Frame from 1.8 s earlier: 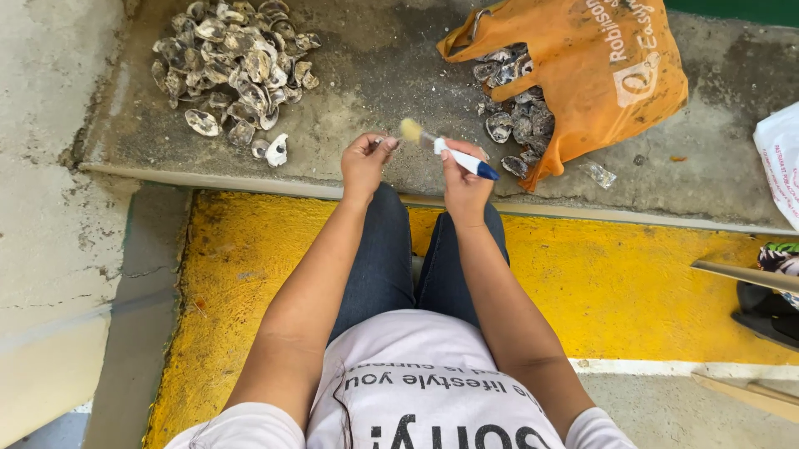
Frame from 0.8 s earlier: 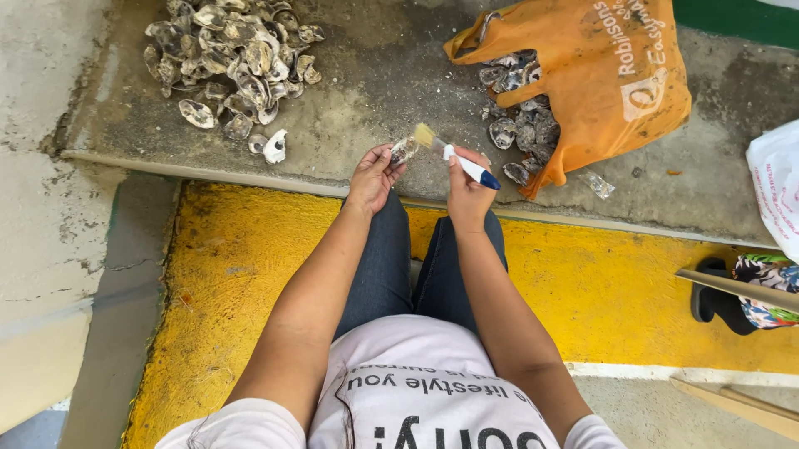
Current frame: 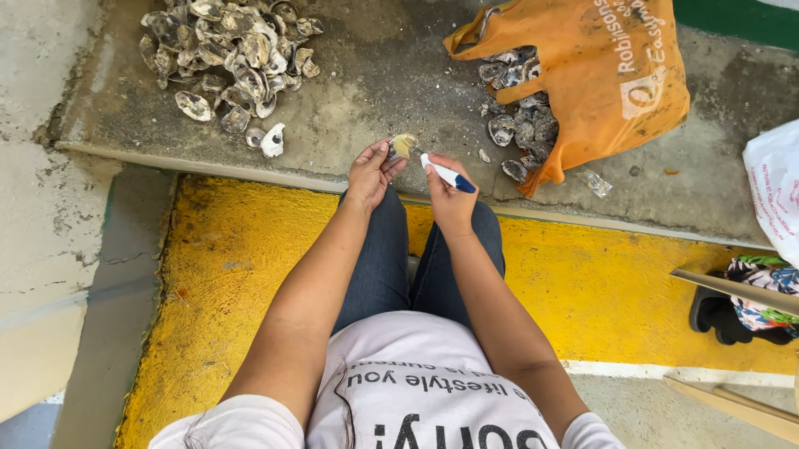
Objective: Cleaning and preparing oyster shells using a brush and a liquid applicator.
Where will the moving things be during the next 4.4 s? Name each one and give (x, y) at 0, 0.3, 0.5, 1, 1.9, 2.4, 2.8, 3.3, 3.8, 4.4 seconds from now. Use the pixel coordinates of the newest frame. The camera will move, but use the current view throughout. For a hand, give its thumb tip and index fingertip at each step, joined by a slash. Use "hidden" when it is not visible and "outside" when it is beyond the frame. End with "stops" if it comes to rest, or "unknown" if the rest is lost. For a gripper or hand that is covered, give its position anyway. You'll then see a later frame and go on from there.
paintbrush with white and blue handle: (432, 165) (434, 164) (446, 163) (436, 165) (436, 166) (437, 165) (441, 162) (421, 177) (445, 164) (432, 162)
left hand: (383, 144)/(392, 141) (384, 145)/(392, 139) (382, 145)/(392, 140) (399, 157)/(397, 137) (399, 160)/(391, 136) (398, 161)/(396, 139) (397, 163)/(397, 143) (391, 159)/(395, 143) stops

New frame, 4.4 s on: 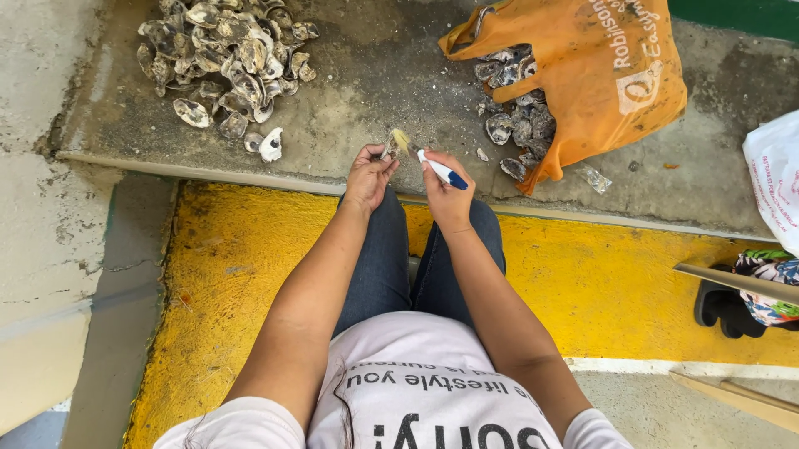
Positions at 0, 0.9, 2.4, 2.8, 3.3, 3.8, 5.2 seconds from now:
paintbrush with white and blue handle: (428, 160) (432, 159) (455, 146) (443, 150) (425, 158) (446, 149) (454, 146)
left hand: (389, 157)/(384, 148) (387, 153)/(387, 144) (378, 139)/(382, 124) (370, 133)/(383, 126) (365, 134)/(377, 132) (366, 138)/(379, 131) (387, 148)/(388, 124)
right hand: (424, 164)/(427, 156) (426, 164)/(430, 154) (451, 151)/(457, 142) (438, 156)/(442, 147) (421, 164)/(424, 154) (442, 153)/(446, 145) (450, 150)/(454, 141)

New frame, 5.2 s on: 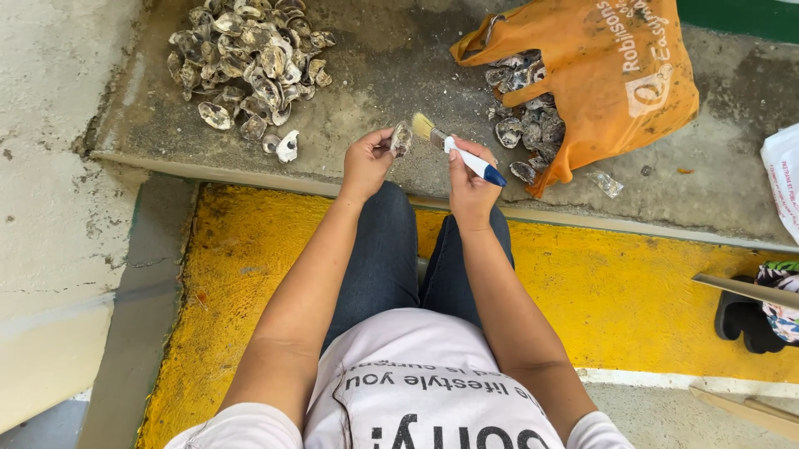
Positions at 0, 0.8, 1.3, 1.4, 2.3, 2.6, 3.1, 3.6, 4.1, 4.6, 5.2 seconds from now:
paintbrush with white and blue handle: (457, 148) (445, 148) (461, 148) (446, 155) (436, 154) (446, 151) (452, 153) (438, 158) (446, 155) (480, 158) (473, 165)
narrow gray oyster shell: (401, 140) (398, 136) (396, 141) (393, 143) (403, 130) (403, 131) (393, 129) (387, 129) (396, 141) (390, 123) hidden
left hand: (393, 153)/(394, 129) (393, 148)/(394, 123) (387, 144)/(393, 122) (383, 143)/(397, 125) (383, 130)/(401, 132) (389, 138)/(403, 131) (394, 131)/(395, 119) (389, 132)/(393, 126) (396, 146)/(408, 131) (386, 128)/(391, 121) (274, 67)/(226, 41)
right hand: (453, 153)/(457, 144) (441, 153)/(446, 144) (459, 150)/(463, 142) (442, 161)/(445, 153) (433, 160)/(436, 150) (440, 157)/(445, 146) (446, 157)/(450, 148) (433, 163)/(437, 153) (443, 160)/(447, 151) (477, 160)/(480, 152) (474, 164)/(477, 160)

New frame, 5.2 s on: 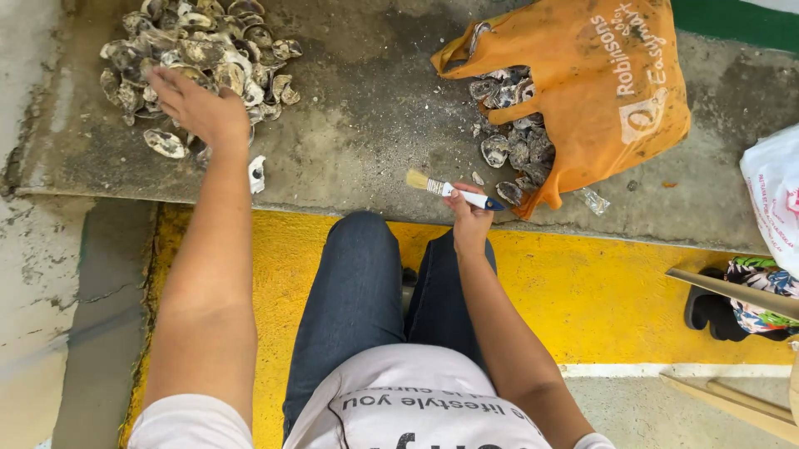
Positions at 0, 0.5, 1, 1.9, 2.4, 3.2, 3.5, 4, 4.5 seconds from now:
paintbrush with white and blue handle: (453, 192) (443, 218) (445, 216) (451, 222) (452, 226) (446, 182) (433, 187) (425, 189) (431, 193)
round oyster shell with white interior: (494, 151) (494, 151) (494, 151) (490, 176) (456, 175) (383, 173) (382, 174) (382, 179) (390, 180)
small gray shell fragment: hidden hidden (477, 127) (460, 119) stops
left hand: (223, 89)/(160, 63) (484, 164)/(492, 167) (468, 151)/(468, 146) (477, 196)/(491, 182) (491, 186)/(492, 186) (388, 173)/(375, 141) (389, 172)/(384, 144) (392, 175)/(387, 150) (390, 177)/(387, 150)
right hand: (455, 191)/(458, 186) (443, 214)/(445, 211) (443, 213)/(444, 211) (439, 217)/(441, 215) (440, 223)/(442, 219) (447, 189)/(454, 176) (434, 194)/(436, 182) (429, 196)/(431, 185) (431, 197)/(432, 189)

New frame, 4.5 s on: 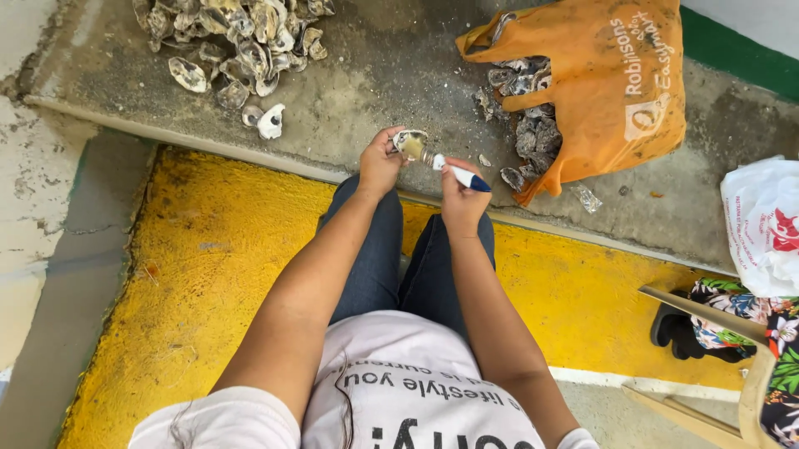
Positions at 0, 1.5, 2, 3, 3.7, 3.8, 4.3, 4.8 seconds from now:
paintbrush with white and blue handle: (444, 165) (437, 153) (445, 156) (441, 152) (436, 156) (425, 155) (438, 158) (429, 153)
left hand: (402, 152)/(403, 126) (399, 143)/(391, 123) (385, 131)/(388, 121) stops
right hand: (444, 168)/(446, 161) (436, 159)/(439, 150) (444, 160)/(446, 152) (439, 159)/(442, 150) (434, 163)/(437, 153) (423, 164)/(426, 153) (438, 165)/(440, 156) (428, 162)/(430, 151)

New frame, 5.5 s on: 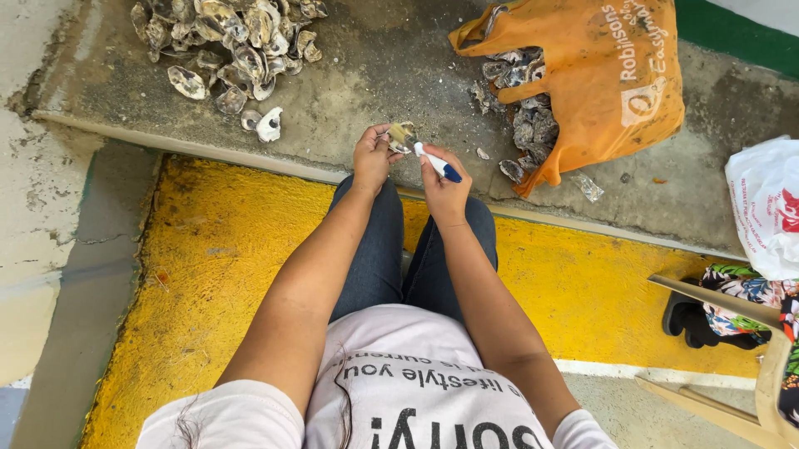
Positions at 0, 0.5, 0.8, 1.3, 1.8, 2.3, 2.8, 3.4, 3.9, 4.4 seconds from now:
paintbrush with white and blue handle: (423, 152) (441, 155) (449, 151) (457, 145) (443, 143) (450, 148) (446, 155) (428, 150) (466, 148) (466, 139)
round oyster shell with white interior: (401, 137) (400, 138) (403, 134) (402, 125) (410, 121) (405, 123) stops
right hand: (422, 158)/(426, 149) (440, 161)/(443, 152) (445, 157)/(451, 147) (456, 151)/(458, 141) (444, 147)/(446, 139) (449, 153)/(451, 144) (447, 159)/(450, 151) (427, 157)/(430, 147) (468, 147)/(470, 141) (471, 141)/(471, 134)

